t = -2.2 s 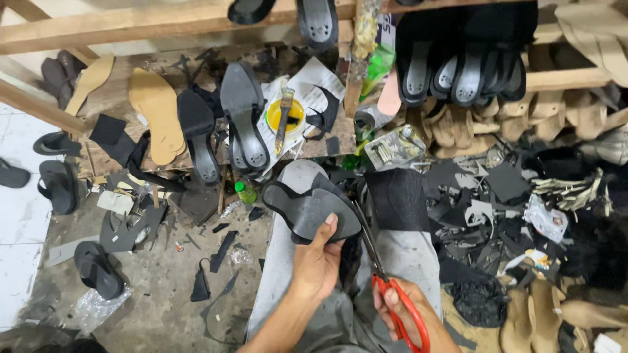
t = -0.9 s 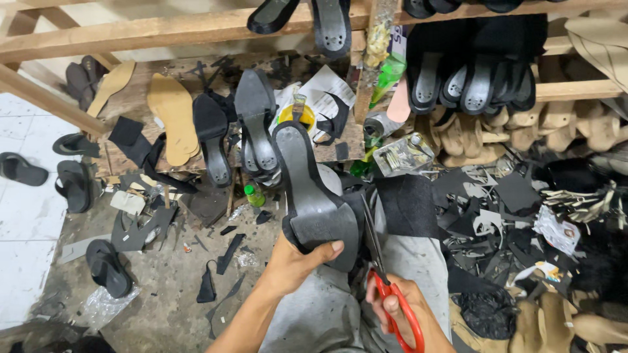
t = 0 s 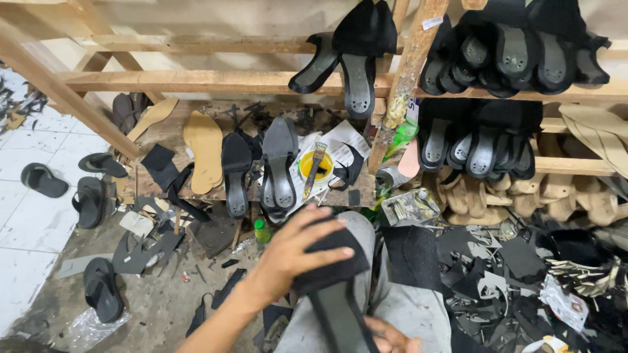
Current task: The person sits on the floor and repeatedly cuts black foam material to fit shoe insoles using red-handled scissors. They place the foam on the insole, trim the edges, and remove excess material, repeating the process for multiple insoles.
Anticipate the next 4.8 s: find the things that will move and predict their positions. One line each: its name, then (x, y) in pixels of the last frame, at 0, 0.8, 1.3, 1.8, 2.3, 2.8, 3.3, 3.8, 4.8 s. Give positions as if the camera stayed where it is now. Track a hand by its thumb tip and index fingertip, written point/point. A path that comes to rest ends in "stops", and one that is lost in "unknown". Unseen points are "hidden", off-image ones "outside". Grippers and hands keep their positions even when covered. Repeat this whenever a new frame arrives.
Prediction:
pointed insole with black covering: (334, 289) (349, 40) (341, 82) stops
pointed insole with black covering: (280, 160) (280, 160) (280, 160) (280, 160) (280, 160) (280, 160) (265, 153) (275, 151) (421, 299)
black foam sheet: (411, 257) (411, 257) (412, 260) (420, 265) (463, 260) (411, 269) (412, 269) (408, 267) (465, 245)
left hand: (319, 259)/(344, 247) (337, 82)/(320, 53) (396, 279)/(374, 239) (406, 293)/(413, 243) (472, 285)/(478, 235) (313, 218)/(310, 196) (283, 171)/(251, 150) (301, 179)/(276, 152) (417, 248)/(420, 207)
right hand: (363, 333)/(358, 312) (401, 281)/(398, 265) (423, 304)/(416, 295) (424, 292)/(428, 285) (484, 321)/(437, 290) (444, 280)/(436, 259) (450, 277)/(439, 257) (453, 278)/(436, 257) (513, 270)/(490, 242)

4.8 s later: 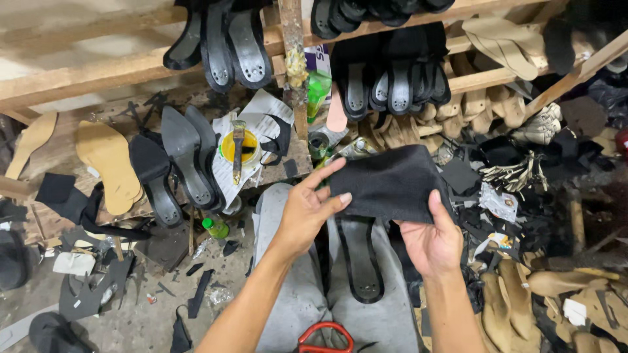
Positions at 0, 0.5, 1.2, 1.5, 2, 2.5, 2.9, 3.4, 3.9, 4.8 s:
pointed insole with black covering: (359, 245) (359, 245) (359, 245) (359, 245) (359, 245) (364, 246) (366, 246) (347, 238) (352, 237) (353, 259)
black foam sheet: (387, 184) (381, 184) (377, 192) (375, 193) (372, 192) (371, 193) (372, 192) (362, 195) (348, 200) (336, 212)
left hand: (348, 200)/(343, 158) (341, 207)/(336, 168) (340, 216)/(333, 179) (339, 218)/(331, 180) (339, 218)/(331, 180) (347, 224)/(332, 180) (351, 227)/(321, 191) (348, 240)/(350, 232) (353, 238)/(355, 230) (344, 238)/(337, 228)
right hand: (438, 193)/(415, 173) (423, 194)/(415, 175) (414, 201)/(412, 184) (411, 201)/(410, 185) (407, 197)/(403, 185) (372, 223)/(382, 203) (370, 218)/(381, 203) (409, 225)/(411, 228) (326, 167)/(340, 120) (327, 176)/(345, 139)

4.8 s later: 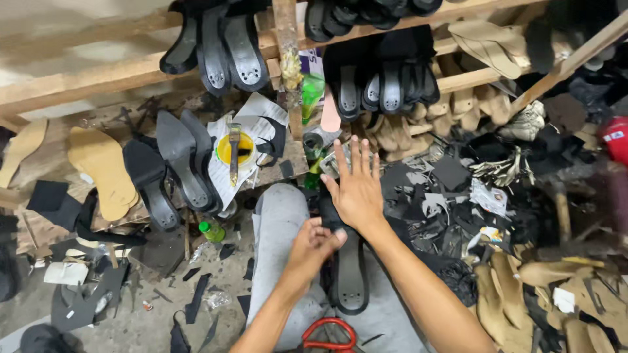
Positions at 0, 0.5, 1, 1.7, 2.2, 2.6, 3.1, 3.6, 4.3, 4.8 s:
red-handled scissors: (322, 337) (322, 337) (317, 335) (360, 301) (346, 253) (354, 253) (341, 225) (352, 209) (377, 209) (329, 265)
pointed insole with black covering: (349, 255) (352, 256) (364, 255) (304, 258) (299, 256) (290, 254) (276, 258) (281, 262) (305, 261) (266, 240)
black foam sheet: (332, 211) (338, 204) (374, 207) (323, 196) (322, 195) (322, 195) (317, 197) (348, 194) stops
left hand: (340, 236)/(333, 227) (331, 212)/(333, 216) (366, 221)/(361, 203) (298, 216)/(296, 200) (294, 216)/(292, 195) (292, 213)/(292, 198) (284, 214)/(284, 201) (280, 221)/(277, 206) (294, 233)/(302, 226) (255, 205)/(251, 187)
right hand: (322, 175)/(338, 139) (352, 164)/(358, 140) (321, 346)/(317, 338) (374, 297)/(355, 308) (363, 248)/(324, 278) (365, 252)/(343, 290) (352, 220)/(337, 258) (342, 222)/(334, 236) (340, 230)/(352, 232) (343, 271)/(316, 269)

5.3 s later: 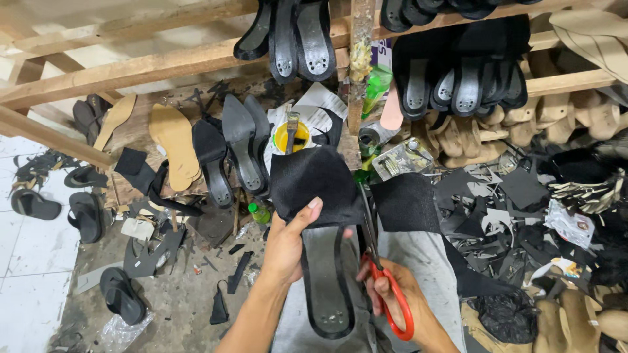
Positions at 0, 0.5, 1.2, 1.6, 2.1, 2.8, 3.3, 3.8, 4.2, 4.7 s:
red-handled scissors: (376, 265) (382, 261) (421, 212) (421, 221) (423, 255) (374, 280) (373, 276) (381, 273) (386, 266) (386, 270)
pointed insole with black covering: (322, 245) (323, 259) (344, 266) (338, 273) (319, 239) (324, 240) (318, 230) (322, 236) (335, 246) (329, 245)
left hand: (316, 205)/(323, 192) (325, 217)/(335, 203) (348, 256)/(373, 279) (312, 242)/(348, 243) (308, 215)/(308, 199) (316, 213)/(315, 195) (311, 205)/(311, 190) (327, 216)/(330, 194) (349, 238)/(354, 216) (341, 232)/(346, 206)
right hand: (381, 280)/(363, 279) (380, 273)/(370, 275) (386, 242)/(381, 220) (371, 242)/(385, 229) (406, 260)/(386, 260) (385, 287)/(352, 275) (372, 287)/(364, 297) (387, 285)/(371, 292) (395, 286)/(377, 282) (381, 281)/(376, 286)

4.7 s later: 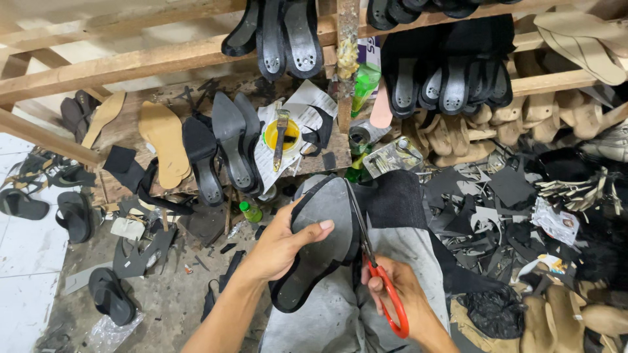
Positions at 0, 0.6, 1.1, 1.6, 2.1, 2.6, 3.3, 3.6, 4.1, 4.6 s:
red-handled scissors: (373, 265) (384, 265) (397, 245) (363, 265) (364, 258) (363, 263) (368, 255) (373, 259) (372, 288) (347, 347)
pointed insole with black covering: (316, 240) (309, 248) (279, 110) (282, 185) (288, 185) (290, 179) (307, 189) (302, 189) (271, 166) (319, 202)
left hand: (327, 227)/(332, 201) (324, 244)/(335, 218) (267, 176)/(254, 155) (310, 210)/(296, 187) (315, 211)/(301, 187) (315, 215)/(309, 187) (331, 238)/(328, 212) (322, 234)/(316, 206) (306, 224)/(306, 212) (327, 237)/(328, 213)
right hand: (367, 275)/(364, 282) (387, 280)/(372, 285) (406, 256)/(380, 269) (372, 276)/(339, 263) (379, 280)/(341, 263) (374, 286)/(353, 281) (382, 277)/(355, 269) (375, 272)/(362, 279) (365, 276)/(359, 290) (366, 276)/(364, 254)

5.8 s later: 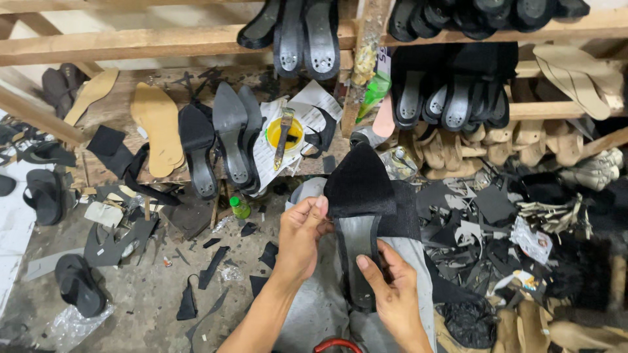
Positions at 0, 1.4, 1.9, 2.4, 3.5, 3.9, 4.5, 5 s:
pointed insole with black covering: (359, 224) (382, 261) (378, 270) (376, 267) (401, 205) (300, 109) (361, 183) outside
left hand: (324, 200)/(334, 207) (386, 262)/(391, 256) (385, 264)/(386, 256) (373, 279)/(373, 270) (323, 211)/(326, 192) (329, 212)/(329, 189) (320, 211)/(321, 194) (327, 210)/(329, 195)
right hand: (361, 259)/(360, 246) (398, 168)/(461, 130) (365, 184)/(409, 138) (405, 157)/(431, 138) (405, 257)/(399, 243) (331, 171)/(325, 155) (403, 219)/(396, 213) (307, 115)/(305, 94)

